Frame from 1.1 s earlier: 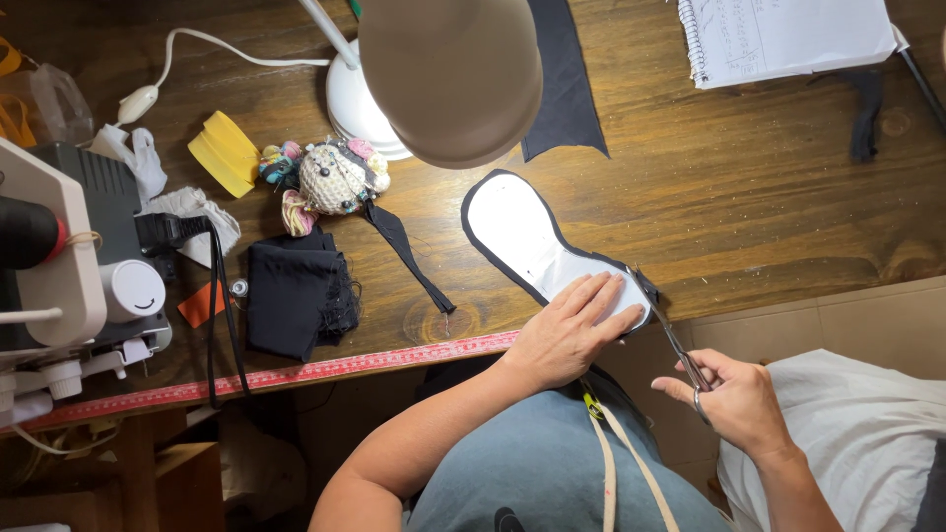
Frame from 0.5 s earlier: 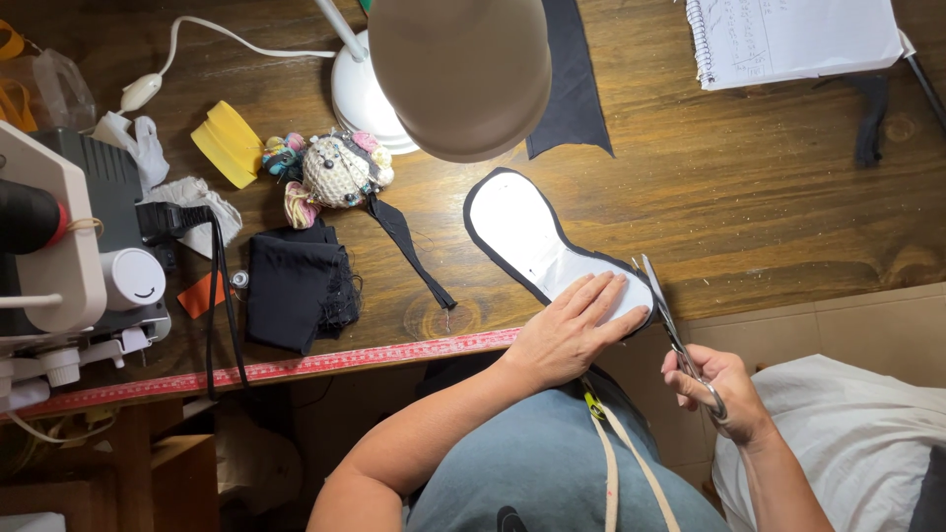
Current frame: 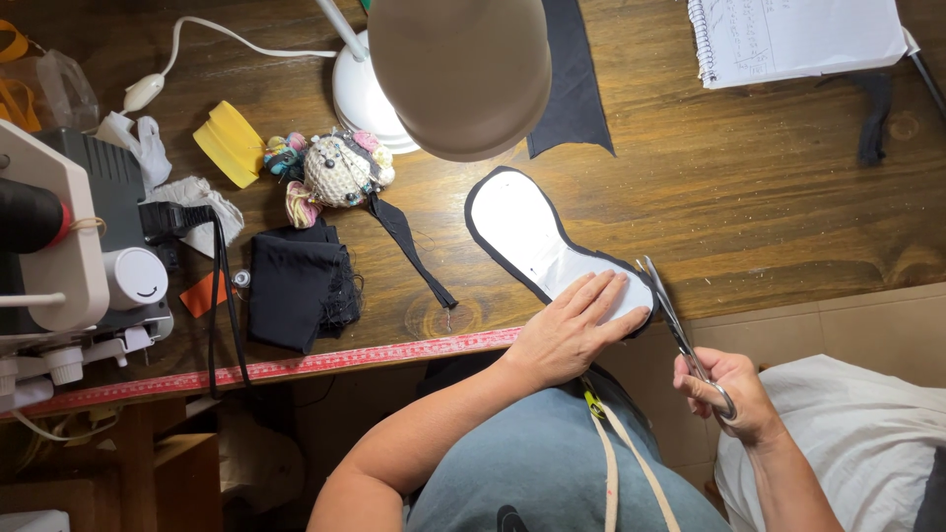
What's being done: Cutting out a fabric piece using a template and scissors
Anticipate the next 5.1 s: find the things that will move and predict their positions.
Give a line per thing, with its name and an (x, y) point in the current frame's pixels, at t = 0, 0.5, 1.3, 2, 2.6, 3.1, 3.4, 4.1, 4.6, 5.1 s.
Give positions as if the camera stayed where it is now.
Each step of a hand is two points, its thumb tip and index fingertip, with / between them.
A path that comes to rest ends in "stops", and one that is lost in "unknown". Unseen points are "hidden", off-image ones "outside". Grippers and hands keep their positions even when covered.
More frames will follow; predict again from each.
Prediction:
metal scissors: (681, 338) (692, 328) (676, 372) (678, 356) (683, 359) (680, 345) stops
right hand: (674, 379)/(684, 383) (672, 364)/(707, 347) (659, 422)/(679, 415) (661, 399)/(677, 406) (669, 403)/(691, 401) (672, 389)/(702, 370) (672, 388)/(705, 371) (672, 379)/(708, 366) (672, 383)/(709, 368) (681, 386)/(713, 368)

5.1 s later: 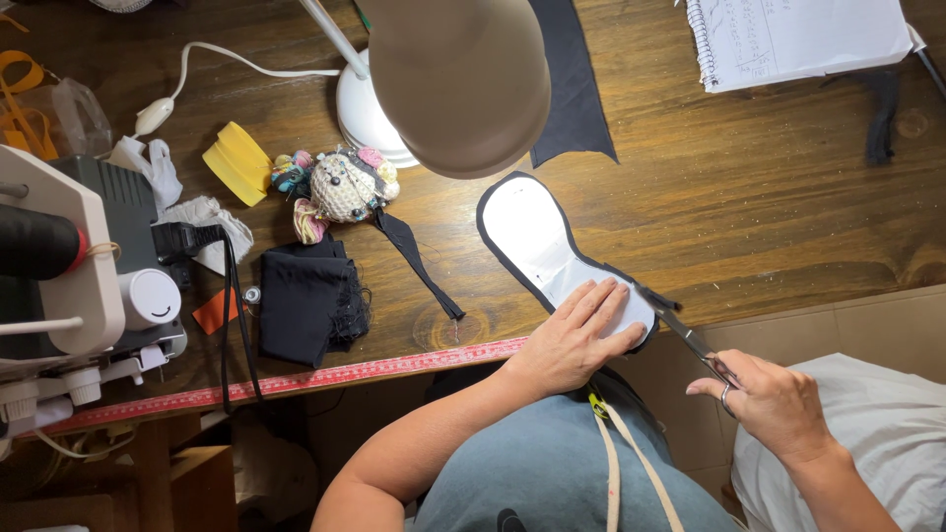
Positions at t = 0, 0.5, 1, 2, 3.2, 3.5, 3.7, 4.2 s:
metal scissors: (696, 344) (689, 332) (697, 334) (684, 351) (685, 350) (734, 300) (702, 338) (667, 309)
small black fabric scrap: (661, 300) (661, 300) (661, 300) (661, 300) (661, 300) (719, 262) (730, 249) (730, 249)
left hand: (613, 338)/(637, 327) (609, 336)/(635, 327) (599, 341)/(630, 331) (605, 356)/(628, 342) (596, 356)/(626, 350) (585, 389)/(602, 345) (575, 379)/(596, 352) (590, 369)/(594, 358)
right hand: (693, 388)/(725, 370) (684, 378)/(717, 356) (693, 381)/(724, 361) (689, 393)/(692, 392) (677, 394)/(698, 382) (707, 350)/(711, 349) (686, 385)/(694, 371) (619, 355)/(641, 349)

